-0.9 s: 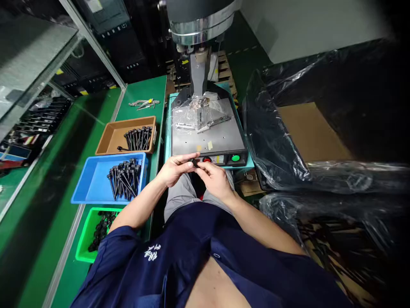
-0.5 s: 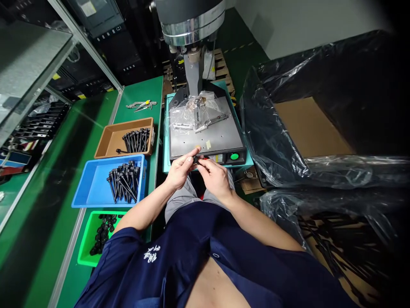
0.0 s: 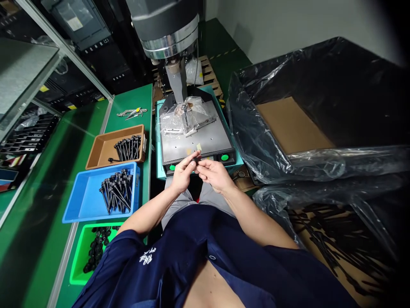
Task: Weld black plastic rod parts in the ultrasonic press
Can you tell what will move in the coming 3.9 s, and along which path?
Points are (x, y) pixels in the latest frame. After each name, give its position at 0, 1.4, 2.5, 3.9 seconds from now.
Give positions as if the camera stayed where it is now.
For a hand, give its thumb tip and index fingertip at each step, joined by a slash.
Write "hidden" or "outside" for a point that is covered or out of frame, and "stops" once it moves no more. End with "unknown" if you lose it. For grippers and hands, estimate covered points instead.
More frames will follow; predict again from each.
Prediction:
black plastic rod with round head: (198, 163) (203, 135) hidden (209, 128)
black plastic rod with round head: hidden (186, 109) (188, 148) (116, 157)
clear plastic film sheet: (186, 116) (174, 120) (180, 119) (180, 119)
left hand: (195, 162)/(198, 152) (178, 131)/(177, 131) (191, 152)/(195, 152) (121, 154)/(115, 156)
right hand: (196, 167)/(195, 167) (184, 108)/(187, 111) (190, 130)/(188, 125) (205, 128)/(208, 125)

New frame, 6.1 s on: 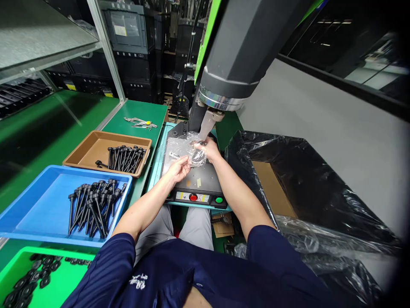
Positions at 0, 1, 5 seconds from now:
left hand: (188, 157)/(187, 157) (180, 183)/(175, 186) (122, 194)/(118, 192)
right hand: (195, 142)/(198, 139) (222, 192)/(225, 184) unknown

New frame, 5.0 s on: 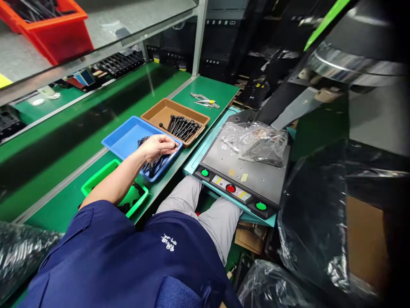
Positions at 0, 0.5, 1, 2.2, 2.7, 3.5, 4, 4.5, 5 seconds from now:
black plastic rod with round head: hidden hidden hidden hidden hidden (270, 160) (273, 171) (220, 153) (178, 121)
black plastic rod with round head: hidden (236, 175) (238, 173) (264, 193) (281, 169) (307, 168) (302, 184) (259, 179) (264, 183)
left hand: (177, 146)/(174, 143) (233, 165)/(231, 158) (238, 165)/(234, 162) (247, 161)/(242, 158) (244, 139)/(243, 139) (243, 140)/(242, 140) (268, 184)/(265, 177) (222, 158)/(219, 153) (187, 129)/(183, 126)

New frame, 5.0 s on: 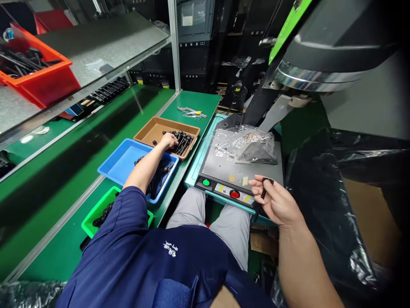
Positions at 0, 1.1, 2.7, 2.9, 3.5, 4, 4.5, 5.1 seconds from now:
black plastic rod with round head: (265, 190) (260, 164) hidden hidden hidden hidden hidden hidden
left hand: (180, 145)/(176, 143) (236, 155)/(236, 157) (236, 136)/(236, 135) (239, 143)/(235, 144) (223, 175)/(217, 179) (219, 183)/(214, 187) (227, 190)/(222, 194) (236, 169)/(232, 169)
right hand: (263, 179)/(255, 178) (270, 154)/(273, 149) unknown

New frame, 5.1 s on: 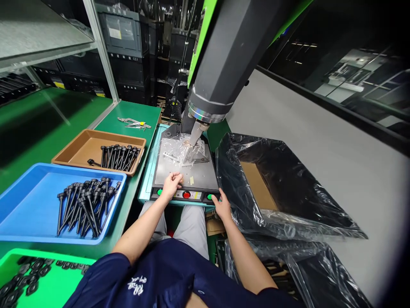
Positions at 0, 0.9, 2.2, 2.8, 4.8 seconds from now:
black plastic rod with round head: hidden (195, 146) (189, 187) (74, 200) hidden
left hand: (183, 174)/(180, 175) (183, 152)/(183, 153) (191, 202)/(189, 199) (79, 214)/(75, 215) unknown
right hand: (213, 195)/(218, 189) (191, 144)/(192, 141) (194, 182)/(190, 170) (164, 194)/(164, 181) unknown

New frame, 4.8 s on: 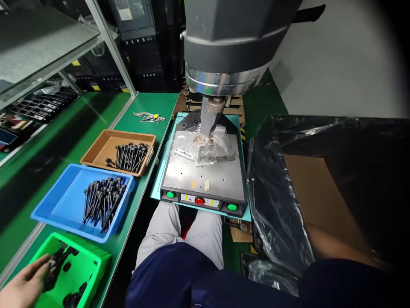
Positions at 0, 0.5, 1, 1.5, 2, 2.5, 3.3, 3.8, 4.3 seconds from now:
black plastic rod with round head: hidden hidden (339, 213) (274, 220) (253, 225) (251, 231) (210, 212) (212, 218) (231, 165)
small black plastic cap: hidden (104, 198) (161, 183) (222, 205) (212, 204) (214, 208) (206, 198) (210, 194) hidden

